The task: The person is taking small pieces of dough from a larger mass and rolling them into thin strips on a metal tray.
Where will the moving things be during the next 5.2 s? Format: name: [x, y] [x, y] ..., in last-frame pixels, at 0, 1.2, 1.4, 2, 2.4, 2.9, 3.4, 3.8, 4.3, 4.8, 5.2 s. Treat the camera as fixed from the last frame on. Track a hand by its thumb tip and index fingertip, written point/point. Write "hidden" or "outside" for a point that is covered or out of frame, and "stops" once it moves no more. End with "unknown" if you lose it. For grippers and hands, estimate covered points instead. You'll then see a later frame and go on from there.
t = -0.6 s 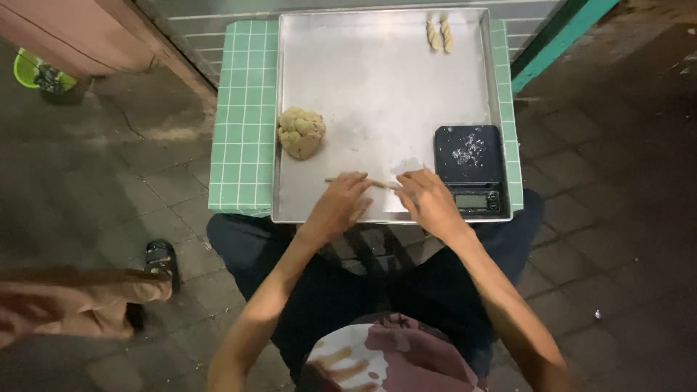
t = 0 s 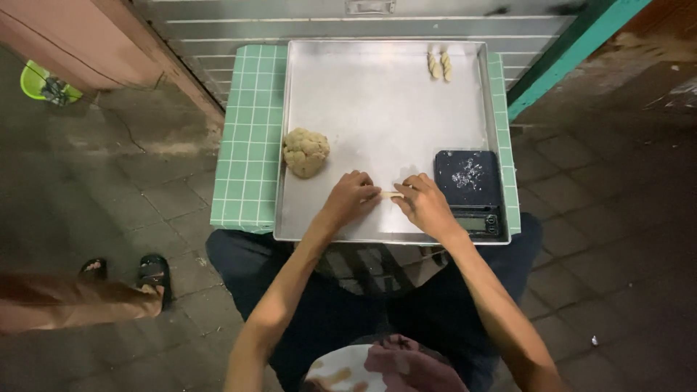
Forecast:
thin strip of dough: [388, 194] [361, 196] [356, 196] [356, 197] [367, 194] [374, 147] stops
left hand: [378, 196]/[376, 194] [354, 198]/[350, 195] [354, 198]/[350, 195] [339, 200]/[336, 194] [338, 194]/[336, 190] [358, 131]/[356, 124] [377, 141]/[374, 135] [380, 143]/[376, 137] [378, 147]/[376, 138] [381, 150]/[374, 138] [380, 157]/[375, 148]
right hand: [396, 199]/[394, 190] [373, 202]/[371, 201] [362, 202]/[360, 197] [372, 204]/[369, 193] [395, 198]/[394, 197] [389, 147]/[391, 139] [379, 143]/[381, 137] [377, 145]/[377, 141] [385, 142]/[380, 138] [386, 141]/[386, 136] [387, 140]/[389, 138]

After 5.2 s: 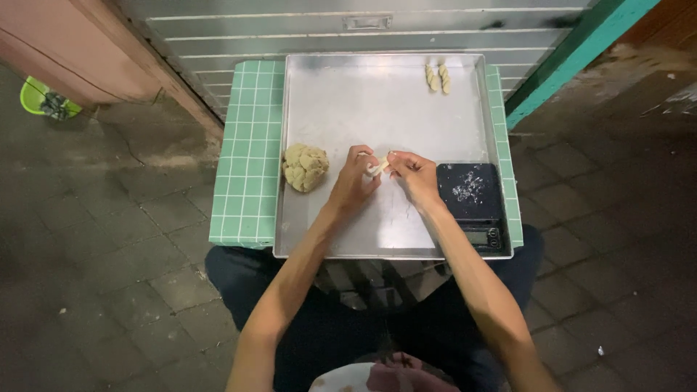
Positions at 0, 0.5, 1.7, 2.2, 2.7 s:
thin strip of dough: [378, 167] [378, 158] [379, 154] stops
left hand: [380, 173]/[375, 165] [376, 156]/[373, 148] [372, 154]/[366, 146] [378, 162]/[375, 156] [373, 157]/[370, 158]

